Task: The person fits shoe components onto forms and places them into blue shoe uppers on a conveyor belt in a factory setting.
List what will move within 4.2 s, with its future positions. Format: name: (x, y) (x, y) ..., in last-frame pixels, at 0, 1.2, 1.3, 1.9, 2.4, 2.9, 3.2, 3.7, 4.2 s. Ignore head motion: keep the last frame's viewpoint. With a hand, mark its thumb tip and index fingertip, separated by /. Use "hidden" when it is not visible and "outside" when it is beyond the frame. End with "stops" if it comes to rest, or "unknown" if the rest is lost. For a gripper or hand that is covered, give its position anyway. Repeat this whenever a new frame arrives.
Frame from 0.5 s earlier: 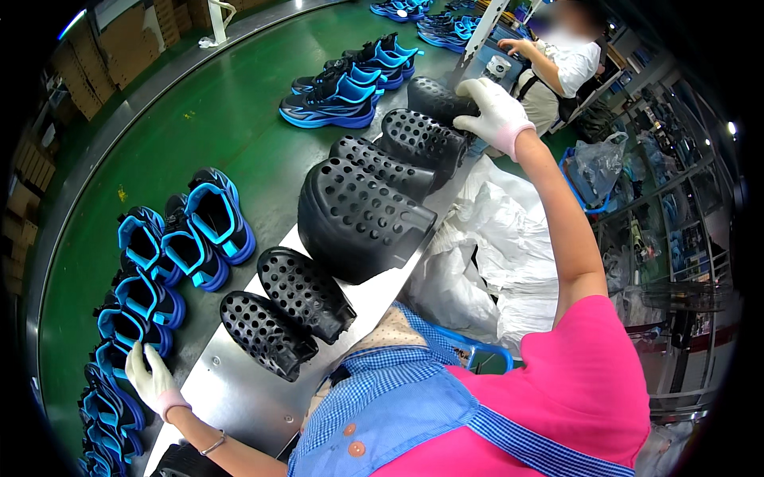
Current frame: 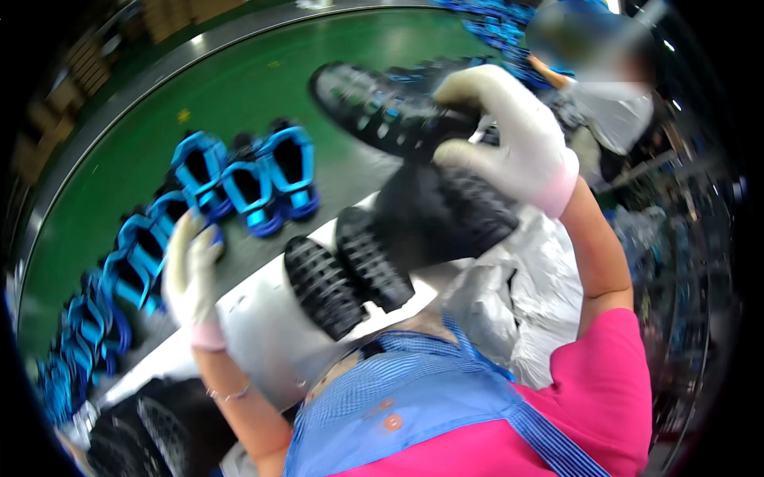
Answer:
black perforated shoe form: (388, 111) (162, 241) (160, 242) hidden hidden hidden hidden hidden hidden
black and blue sneaker: (177, 216) (177, 216) (177, 216) (177, 216) (177, 216) (177, 216) (179, 203) (212, 204) (238, 205)
left hand: (196, 245)/(184, 219) (191, 247)/(183, 244) (195, 245)/(187, 244) (199, 250)/(203, 257) (188, 246)/(186, 258) (212, 203)/(189, 181) (208, 185)/(188, 168) (248, 188)/(236, 187) (279, 191)/(263, 188)
right hand: (448, 152)/(450, 99) (160, 232)/(184, 207) (158, 231)/(178, 206) (167, 251)/(167, 244) (156, 242)/(165, 231) (301, 184)/(293, 177) (369, 124)/(355, 116) (552, 174)/(552, 165) (554, 183)/(550, 156)

